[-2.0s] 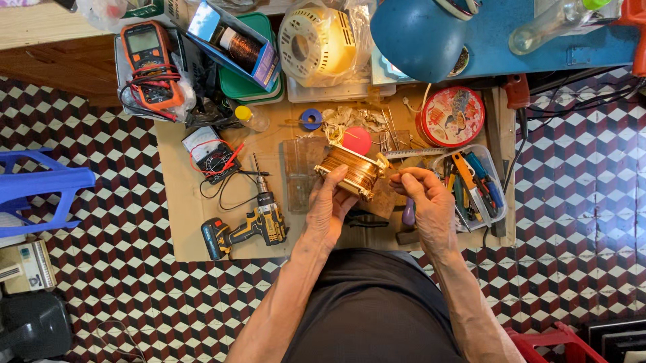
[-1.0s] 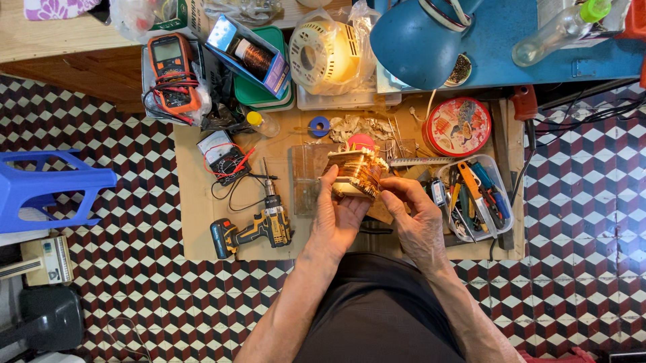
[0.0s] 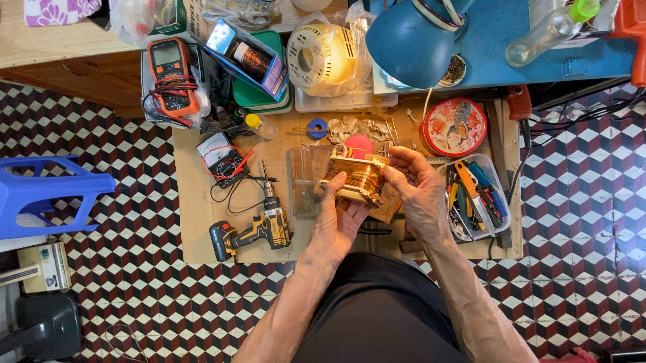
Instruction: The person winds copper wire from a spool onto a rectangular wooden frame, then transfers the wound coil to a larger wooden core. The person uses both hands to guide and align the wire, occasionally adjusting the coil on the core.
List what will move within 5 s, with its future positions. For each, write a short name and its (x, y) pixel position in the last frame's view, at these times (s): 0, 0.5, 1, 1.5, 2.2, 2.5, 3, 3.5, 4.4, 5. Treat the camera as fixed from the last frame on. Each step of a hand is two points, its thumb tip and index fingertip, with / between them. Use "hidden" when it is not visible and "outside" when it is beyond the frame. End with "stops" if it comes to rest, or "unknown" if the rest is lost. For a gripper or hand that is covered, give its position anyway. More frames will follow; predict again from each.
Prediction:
copper wire coil on a cream rectangular bobbin: (354, 178) (356, 175) (350, 175) (342, 176) (342, 170) (350, 171) (353, 171) (343, 168) (321, 166) (318, 165)
left hand: (340, 181)/(347, 176) (342, 178)/(353, 175) (325, 175)/(343, 174) (322, 175)/(336, 172) (328, 165)/(340, 166) (323, 162)/(348, 166) (323, 159)/(353, 162) (334, 167)/(333, 160) (295, 167)/(323, 160) (308, 170)/(313, 159)
right hand: (388, 170)/(391, 150) (405, 169)/(411, 157) (398, 147)/(396, 140) (368, 171)/(373, 162) (367, 187)/(365, 183) (368, 189)/(366, 187) (381, 194)/(374, 195) (376, 178)/(381, 172) (427, 162)/(421, 162) (368, 170)/(366, 162)

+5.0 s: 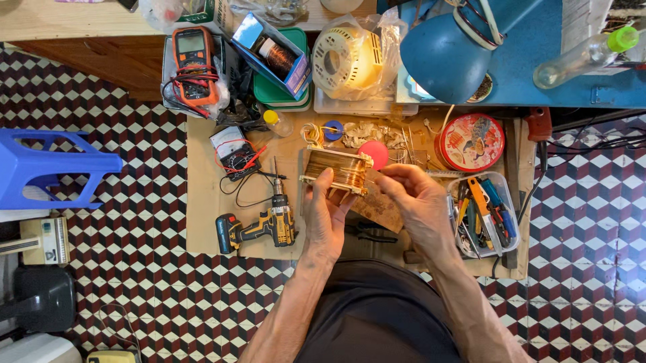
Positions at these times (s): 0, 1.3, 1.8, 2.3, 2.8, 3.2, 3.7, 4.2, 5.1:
copper wire coil on a cream rectangular bobbin: (335, 169) (346, 177) (342, 211) (352, 199) (345, 173) (345, 170) (345, 175) (357, 179) (337, 161)
left hand: (325, 174)/(330, 162) (313, 172)/(352, 169) (324, 205)/(346, 159) (356, 211)/(345, 173) (328, 170)/(336, 166) (336, 172)/(323, 154) (331, 171)/(328, 162) (342, 163)/(356, 162) (310, 135)/(329, 135)
right hand: (385, 179)/(383, 171) (391, 207)/(383, 206) (418, 176)/(408, 179) (450, 159)/(446, 163) (505, 275)/(498, 273) (498, 317)/(494, 314) (507, 329)/(501, 324) (379, 193)/(374, 177) (373, 181)/(358, 185)

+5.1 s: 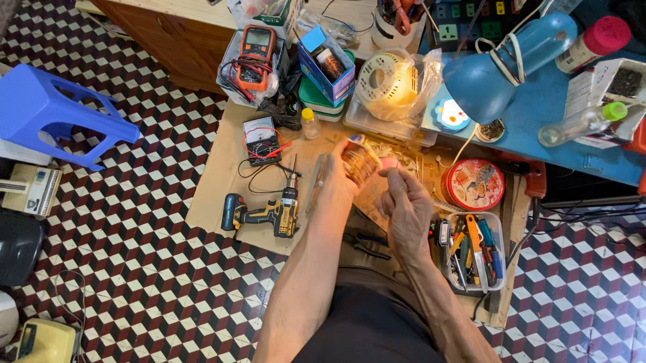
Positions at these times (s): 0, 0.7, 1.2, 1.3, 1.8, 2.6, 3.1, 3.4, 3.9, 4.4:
copper wire coil on a cream rectangular bobbin: (359, 162) (354, 169) (362, 179) (362, 177) (361, 166) (361, 166) (359, 202) (348, 165) (330, 208) (325, 142)
left hand: (343, 132)/(358, 138) (339, 142)/(350, 144) (361, 162)/(332, 161) (360, 159)/(332, 158) (361, 146)/(333, 158) (347, 144)/(361, 147) (375, 205)/(368, 168) (347, 144)/(348, 143) (335, 225)/(370, 196) (318, 118)/(328, 122)
right hand: (395, 174)/(380, 176) (433, 230)/(421, 231) (383, 196)/(380, 198) (385, 198)/(381, 197) (394, 175)/(396, 178) (389, 190)/(383, 189) (475, 182)/(467, 183) (508, 285)/(499, 285) (535, 289)/(532, 288) (528, 359)/(523, 360)

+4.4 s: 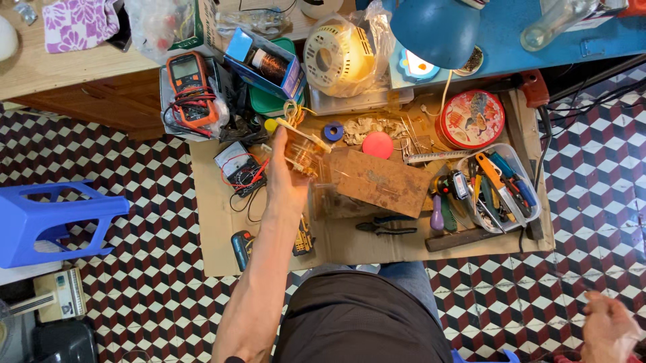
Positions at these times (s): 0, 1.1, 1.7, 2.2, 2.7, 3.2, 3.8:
copper wire coil on a cream rectangular bobbin: (300, 150) (345, 191) (323, 211) (300, 135) (346, 159) (368, 178) (332, 153)
left hand: (281, 131)/(294, 127) (352, 179)/(338, 159) (333, 232)/(353, 171) (275, 116)/(293, 114) (321, 140)/(342, 135) (345, 155)/(382, 145) (316, 132)/(333, 132)
right hand: (595, 278)/(589, 279) (527, 187)/(515, 184) (585, 225)/(576, 225) (596, 302)/(584, 304) (451, 218)/(459, 197) (444, 195)/(432, 204) (548, 232)/(538, 242)

